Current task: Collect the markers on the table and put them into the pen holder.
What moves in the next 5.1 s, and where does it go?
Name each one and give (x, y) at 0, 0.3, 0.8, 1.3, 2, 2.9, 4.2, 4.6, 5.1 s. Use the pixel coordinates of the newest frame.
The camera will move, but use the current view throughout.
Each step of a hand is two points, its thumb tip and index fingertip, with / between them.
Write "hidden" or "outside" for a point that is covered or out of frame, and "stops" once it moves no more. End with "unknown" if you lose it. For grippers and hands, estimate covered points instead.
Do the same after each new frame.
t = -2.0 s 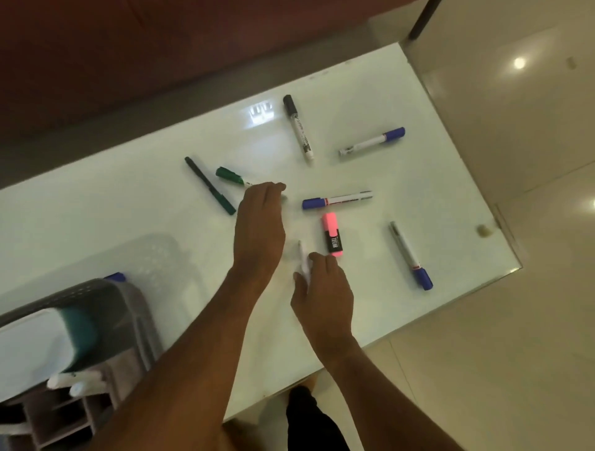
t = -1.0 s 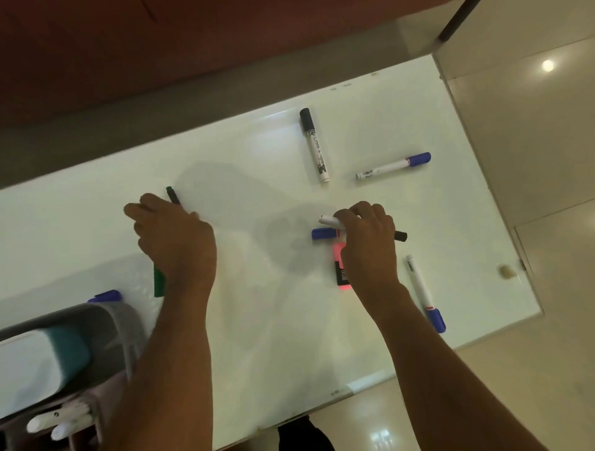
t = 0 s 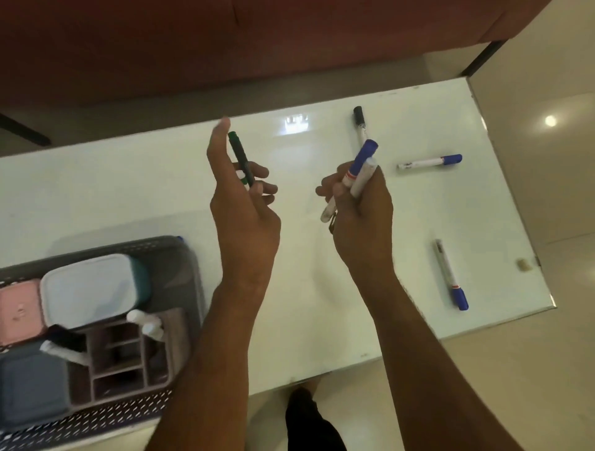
green-capped white marker: (242, 177) (80, 262) outside (10, 402) (53, 385) stops
thin dark green pen: (242, 160) (7, 283) outside outside (29, 393) hidden hidden hidden hidden
black-capped white marker: (358, 186) (248, 258) (114, 419) (157, 376) (155, 366) stops
blue-capped white marker: (349, 179) (236, 248) (81, 416) (141, 371) (146, 356) (151, 343) stops
black-capped printed marker: (362, 133) (362, 133) (362, 133) (362, 133) (362, 133) (362, 133) (362, 133) (365, 150) (350, 139)
blue-capped white marker: (451, 274) (451, 274) (451, 274) (451, 274) (451, 274) (451, 274) (447, 261) (453, 215) (436, 164)
left hand: (267, 178)/(232, 128) (116, 248)/(79, 203) outside (25, 380)/(16, 363) (77, 371)/(50, 358) (64, 376)/(17, 370) (406, 220)/(399, 204) (397, 179)/(389, 163) (366, 146)/(359, 137)
right hand: (346, 182)/(344, 173) (231, 238)/(260, 189) (104, 394)/(105, 386) (149, 359)/(145, 348) (143, 356)/(151, 326) (124, 360)/(161, 314) (435, 268)/(449, 255) (447, 226)/(452, 203) (431, 172)/(423, 160)

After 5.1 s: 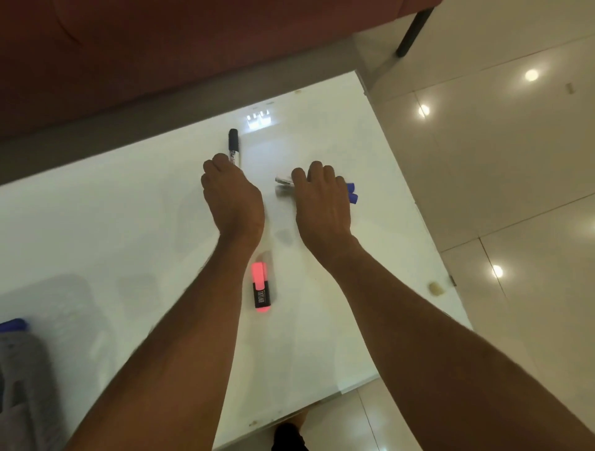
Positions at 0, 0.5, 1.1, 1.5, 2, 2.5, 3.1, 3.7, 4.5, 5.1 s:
black-capped printed marker: (234, 160) (200, 186) (38, 310) (14, 338) outside (14, 288) (18, 282) outside outside outside
blue-capped white marker: (314, 194) (254, 183) (60, 287) outside outside (19, 261) (8, 259) outside outside outside
blue-capped white marker: (314, 185) (258, 181) (58, 287) outside outside (24, 257) (15, 255) outside outside outside
blue-capped white marker: (11, 325) (11, 325) (11, 325) (11, 325) (11, 325) (11, 325) (6, 302) outside outside outside
left hand: (231, 174)/(224, 164) (182, 195)/(194, 193) outside/(20, 332) outside outside outside (1, 321)/(3, 296) outside outside outside
right hand: (313, 194)/(303, 180) (259, 195)/(262, 190) (64, 303)/(72, 295) (4, 303)/(7, 298) (5, 280)/(1, 283) (19, 271)/(21, 272) (9, 268)/(10, 272) outside outside outside

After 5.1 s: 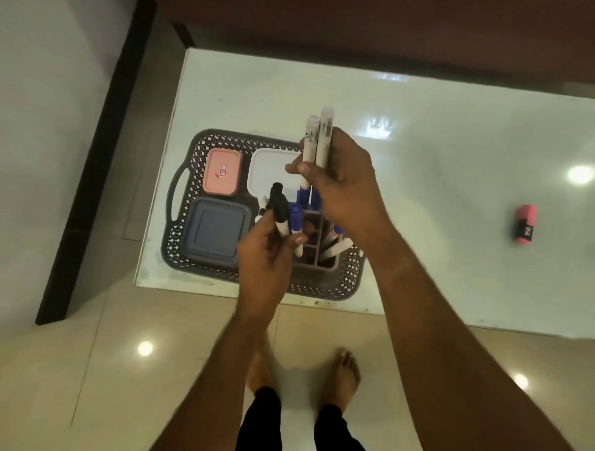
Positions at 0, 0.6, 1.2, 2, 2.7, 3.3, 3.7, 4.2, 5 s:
black-capped printed marker: (281, 219) (291, 244) (293, 246) (291, 245) (298, 241) (298, 241) (298, 241) (298, 241) hidden
blue-capped white marker: (308, 160) (299, 188) (304, 202) (290, 202) (306, 208) stops
blue-capped white marker: (322, 156) (310, 172) (315, 192) (301, 201) (316, 198) stops
blue-capped white marker: (297, 230) (305, 245) (307, 245) (303, 245) (293, 245) (293, 245) (293, 245) (293, 245) hidden
pink highlighter: (525, 224) (525, 224) (525, 224) (525, 224) (525, 224) (525, 221) (512, 215) (444, 166) (309, 206)
left hand: (298, 233)/(298, 213) (304, 255)/(310, 230) (307, 254)/(312, 236) (320, 244)/(312, 229) (442, 226)/(444, 197) (502, 224)/(500, 191) (500, 219)/(497, 192) (436, 191)/(429, 161) (287, 227)/(287, 196)
right hand: (302, 165)/(308, 152) (298, 204)/(300, 178) (325, 207)/(305, 198) (317, 202)/(299, 179) (479, 203)/(476, 184) (534, 228)/(544, 222) (517, 230)/(534, 213) (444, 189)/(449, 170) (315, 232)/(301, 206)

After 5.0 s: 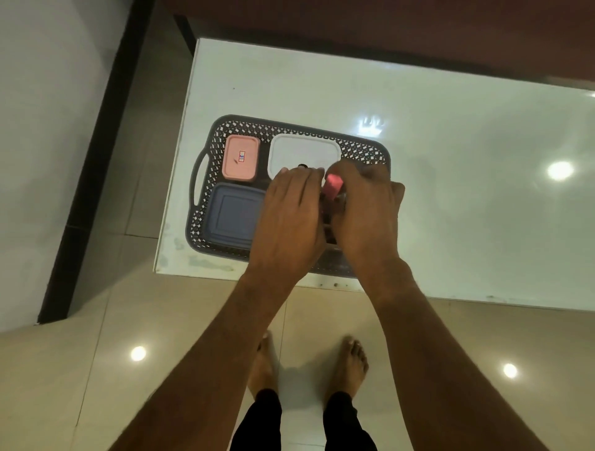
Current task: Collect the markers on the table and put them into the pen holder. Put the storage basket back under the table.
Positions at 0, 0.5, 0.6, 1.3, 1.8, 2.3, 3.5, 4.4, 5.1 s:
pink highlighter: (332, 189) (328, 210) (327, 211) hidden hidden (334, 223) stops
grey storage basket: (288, 197) (288, 197) (288, 197) (288, 197) (288, 197) (288, 197) (290, 194) (287, 250) (266, 379)
left hand: (315, 207)/(314, 178) (314, 209)/(305, 178) (314, 210)/(305, 178) (336, 202)/(333, 168) (340, 197)/(325, 160) (323, 191)/(309, 152) (209, 174)/(218, 160) (192, 234)/(205, 217) (175, 357)/(186, 337)
right hand: (342, 211)/(329, 186) (330, 215)/(327, 217) (328, 216)/(326, 217) (349, 184)/(346, 170) (353, 193)/(358, 176) (396, 177)/(399, 161) (378, 197)/(374, 175) (388, 240)/(380, 219) (367, 365)/(359, 341)

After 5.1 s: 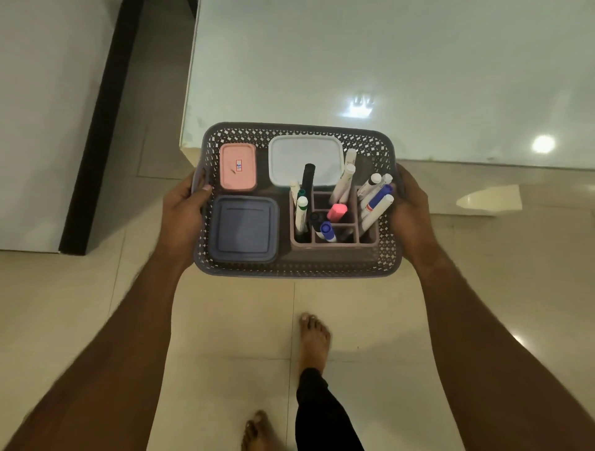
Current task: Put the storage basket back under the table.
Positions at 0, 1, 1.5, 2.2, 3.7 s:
grey storage basket: (297, 199) (289, 229) (292, 196) (293, 187) (294, 168)
left hand: (210, 188)/(220, 170) (236, 220)/(243, 211) (246, 189)/(253, 182) (254, 182)/(243, 173) (290, 188)/(275, 167)
right hand: (387, 189)/(378, 169) (344, 216)/(337, 208) (341, 184)/(334, 179) (355, 182)/(361, 174) (302, 187)/(315, 169)

